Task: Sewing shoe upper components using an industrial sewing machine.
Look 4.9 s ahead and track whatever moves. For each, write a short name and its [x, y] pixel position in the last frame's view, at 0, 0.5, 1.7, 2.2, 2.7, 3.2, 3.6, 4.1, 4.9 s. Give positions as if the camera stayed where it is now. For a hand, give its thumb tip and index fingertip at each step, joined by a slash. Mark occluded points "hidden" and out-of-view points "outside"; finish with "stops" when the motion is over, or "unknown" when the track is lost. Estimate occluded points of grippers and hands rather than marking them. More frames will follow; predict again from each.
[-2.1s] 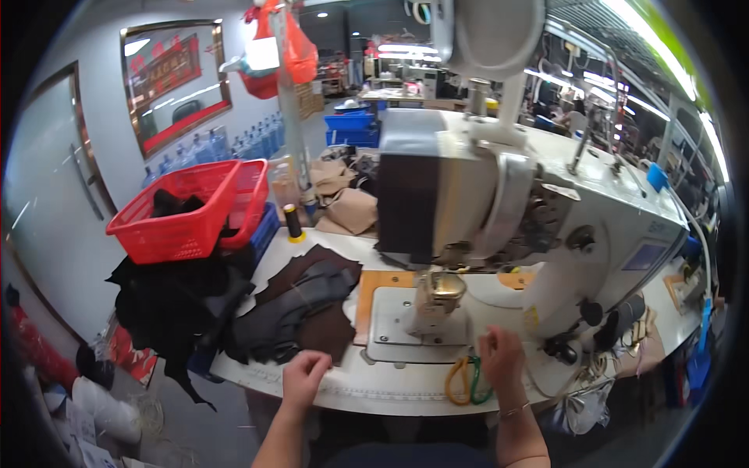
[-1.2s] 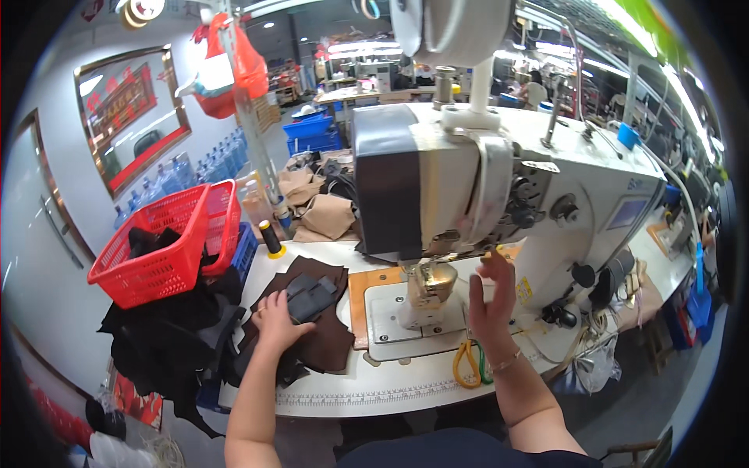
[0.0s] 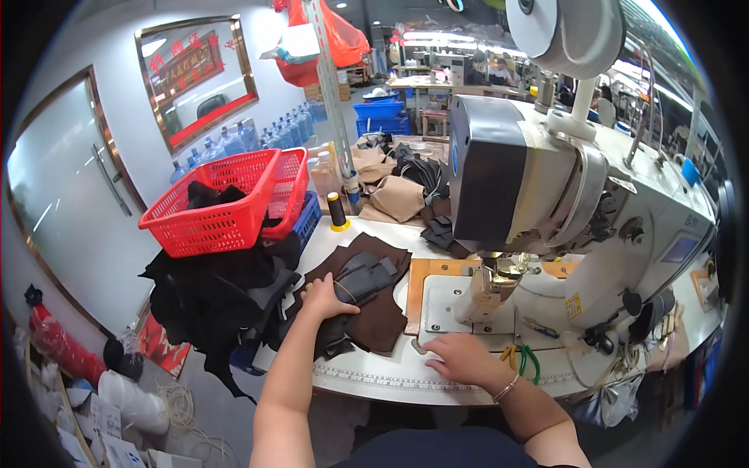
stack of dark gray leather pieces: [339, 295] [332, 283] [424, 354] [425, 361] [286, 315] [309, 334] [306, 335] [313, 315] [340, 338]
stack of brown leather pieces: [374, 310] [374, 310] [374, 310] [374, 310] [374, 310] [355, 289] [358, 303] [522, 386] [531, 303]
thin rubber band: [345, 290] [330, 276] [449, 324] hidden hidden hidden hidden hidden hidden
left hand: [356, 313]/[330, 279] [339, 291]/[331, 272] [429, 327]/[447, 320] [436, 375]/[455, 318] [281, 293]/[286, 282] [298, 307]/[302, 303] [293, 316]/[304, 315] [313, 292]/[293, 275] [518, 402]/[530, 357]
right hand: [429, 364]/[427, 350] [406, 355]/[404, 341] [458, 323]/[456, 317] [557, 303]/[553, 298] [441, 341]/[441, 330] [350, 277]/[362, 278] [364, 300]/[375, 275] [538, 367]/[561, 324] [517, 297]/[537, 275]

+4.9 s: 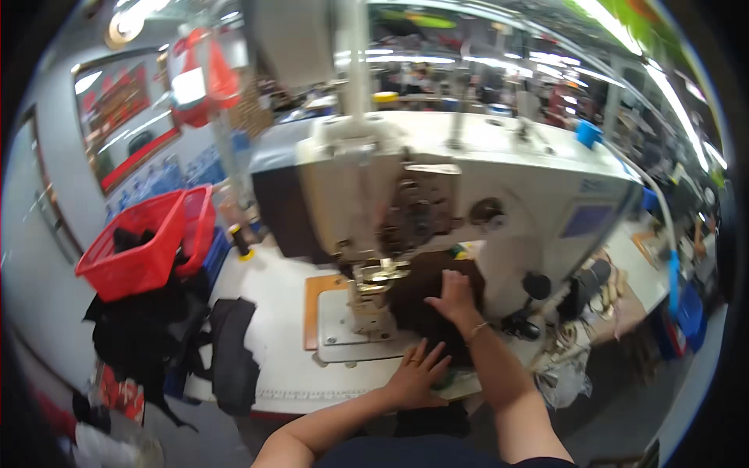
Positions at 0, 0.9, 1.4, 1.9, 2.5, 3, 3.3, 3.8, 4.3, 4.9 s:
single dark gray leather piece: hidden hidden [214, 336] [277, 343] [322, 353] [336, 364] [353, 365] [364, 347] stops
single brown leather piece: hidden [451, 299] [371, 347] [289, 362] [310, 352] [320, 360] [325, 363] [331, 347] stops
left hand: [445, 402]/[448, 356] [250, 310]/[250, 307] [188, 303]/[181, 293] [278, 303]/[271, 298] [312, 306]/[304, 307] [324, 316]/[313, 316] [336, 322]/[334, 314] [358, 297]/[357, 295] [353, 291]/[353, 292] [353, 289]/[352, 290]
right hand: [428, 300]/[445, 274] [489, 265]/[493, 261] [387, 326]/[389, 314] [293, 301]/[294, 298] [329, 325]/[321, 316] [329, 332]/[329, 326] [347, 328]/[349, 324] [402, 279]/[406, 282] [408, 245]/[400, 223] [406, 251]/[405, 234]

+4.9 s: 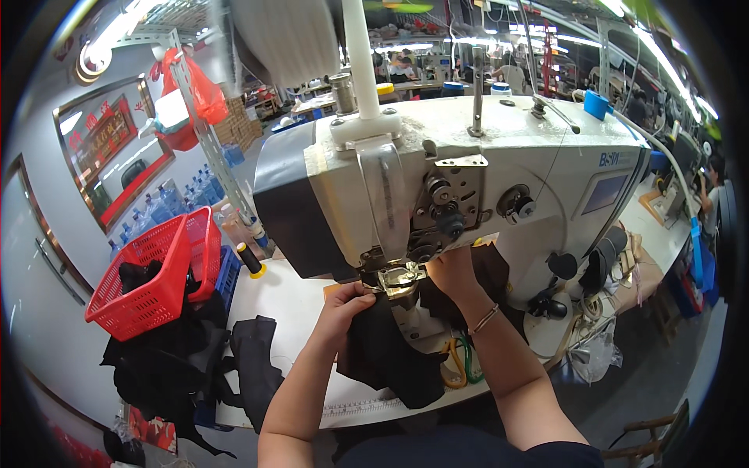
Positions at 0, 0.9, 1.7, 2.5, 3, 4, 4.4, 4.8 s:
single brown leather piece: [357, 360] [358, 360] [354, 357] [354, 339] [358, 340] [352, 340] [351, 338] [339, 340]
left hand: [371, 297]/[370, 297] [374, 296]/[377, 295] [369, 288]/[376, 285] [355, 342]/[338, 326] [392, 389]/[393, 374] [390, 387]/[382, 369] [384, 387]/[379, 367] [379, 379]/[372, 354]
right hand: [419, 248]/[416, 230] [395, 322]/[397, 327] [394, 310]/[392, 317] [412, 378]/[411, 354] [428, 390]/[425, 366] [433, 377]/[432, 374] [434, 379]/[431, 376] [439, 383]/[439, 381]

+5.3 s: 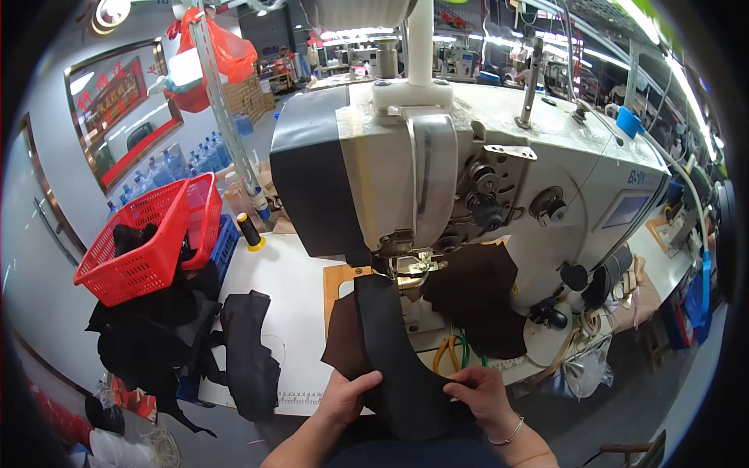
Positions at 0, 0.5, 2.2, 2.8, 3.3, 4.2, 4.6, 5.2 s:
single dark gray leather piece: [396, 357] [400, 341] [372, 319] [369, 294] [374, 294] [374, 289] [375, 287] [362, 282]
single brown leather piece: [346, 339] [349, 324] [346, 292] [346, 278] [350, 280] [344, 278] [347, 282] hidden
left hand: [380, 375]/[374, 342] [378, 344]/[374, 311] [352, 304]/[361, 282] [384, 335]/[390, 303] [383, 336]/[393, 309] [378, 318]/[392, 308] [382, 321]/[396, 311] [376, 304]/[390, 296]
right hand: [445, 387]/[445, 382] [442, 357]/[443, 352] [403, 321]/[399, 319] [402, 313]/[398, 310] [401, 307]/[395, 315] [402, 304]/[396, 313] [406, 307]/[398, 314] [402, 294]/[391, 300]

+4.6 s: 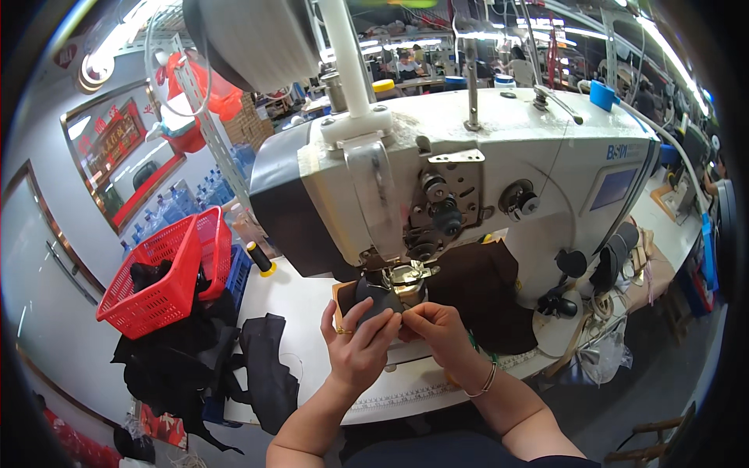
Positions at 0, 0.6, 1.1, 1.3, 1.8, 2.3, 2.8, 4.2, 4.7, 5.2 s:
single dark gray leather piece: [374, 298] [364, 295] [363, 291] [364, 290] [360, 284] [354, 283] [355, 281] [360, 293] [323, 310] [322, 364]
left hand: [384, 330]/[396, 318] [378, 314]/[389, 305] [378, 314]/[388, 302] [379, 313]/[390, 303] [377, 305]/[387, 299] [376, 301]/[384, 299] [375, 300]/[385, 296] [365, 307]/[360, 286] [298, 312]/[292, 300] [281, 348]/[314, 337]
right hand: [406, 314]/[401, 321] [402, 302]/[393, 309] [401, 305]/[394, 310] [403, 305]/[397, 308] [414, 315]/[410, 319] [422, 330]/[419, 334] [430, 333]/[426, 337] [473, 317]/[472, 313] [432, 223]/[477, 216] [433, 238]/[489, 216]

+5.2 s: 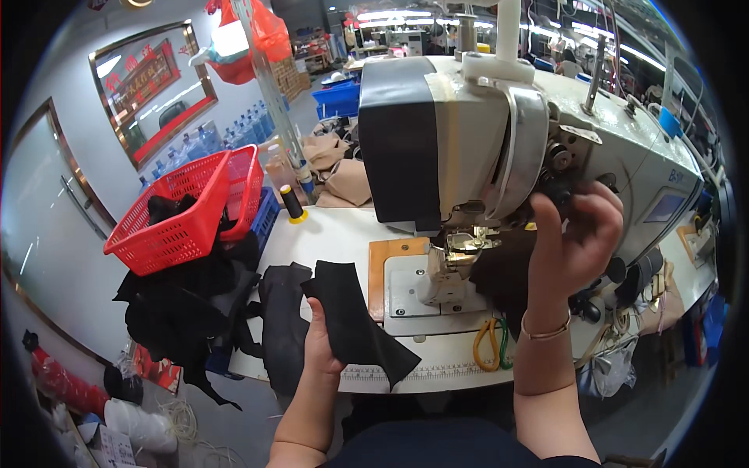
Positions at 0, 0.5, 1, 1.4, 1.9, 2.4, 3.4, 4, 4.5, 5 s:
stack of brown leather pieces: [503, 278] [503, 278] [503, 278] [503, 278] [503, 278] [503, 278] [518, 266] [516, 280] stops
single dark gray leather piece: [353, 324] [438, 316] [441, 342] [443, 338] [435, 308] [419, 321] [385, 330] [385, 330] [404, 351] [409, 349]
single brown leather piece: hidden [379, 341] [384, 356] [389, 351] [406, 358] [390, 351] [348, 332] [348, 332] [366, 354] [370, 357]
left hand: [314, 301]/[349, 294] [339, 319]/[355, 309] [327, 316]/[346, 309] [325, 319]/[354, 307] [372, 339]/[385, 328] [358, 334]/[361, 321] [465, 384]/[484, 348] [480, 374]/[494, 354] [367, 300]/[363, 284] [371, 312]/[365, 288]
right hand: [530, 208]/[581, 200] [411, 344]/[404, 340] [427, 332]/[411, 331] [429, 329]/[417, 330] [426, 324]/[418, 320] [420, 353]/[417, 328] [541, 274]/[541, 258] [526, 325]/[529, 303] [532, 330]/[531, 320] [395, 305]/[403, 299]

